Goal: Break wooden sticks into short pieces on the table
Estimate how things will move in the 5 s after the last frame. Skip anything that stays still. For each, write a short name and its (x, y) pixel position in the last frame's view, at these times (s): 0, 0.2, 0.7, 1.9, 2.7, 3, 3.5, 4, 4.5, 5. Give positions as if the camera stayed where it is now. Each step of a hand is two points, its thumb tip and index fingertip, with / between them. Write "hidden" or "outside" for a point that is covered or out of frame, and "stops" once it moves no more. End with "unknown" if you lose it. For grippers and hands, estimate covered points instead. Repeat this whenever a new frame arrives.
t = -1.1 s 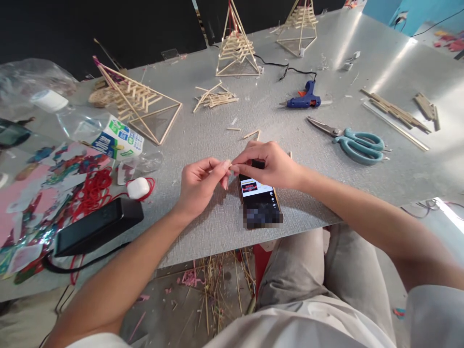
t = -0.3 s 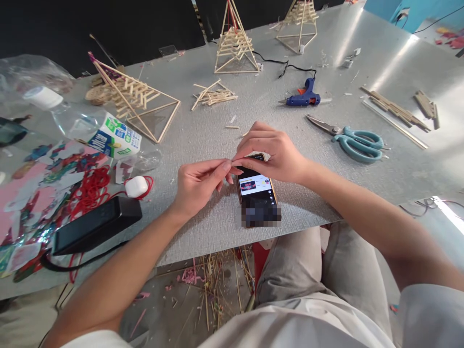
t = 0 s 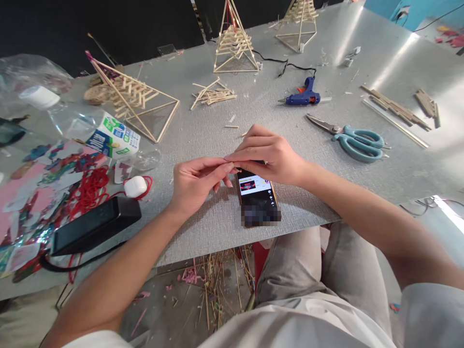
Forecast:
left hand: (233, 166)/(233, 164) (231, 165)/(234, 163) (232, 170)/(232, 168) (227, 166)/(230, 166) (192, 146)/(192, 166) (231, 162)/(231, 164) (234, 164)/(239, 169) (231, 163)/(236, 165) stops
right hand: (235, 164)/(224, 166) (237, 160)/(227, 165) (235, 165)/(225, 169) (230, 169)/(233, 172) (234, 159)/(236, 164) (237, 159)/(237, 164) (233, 164)/(237, 165) (240, 154)/(232, 162) (237, 153)/(236, 154) (237, 152)/(232, 161)

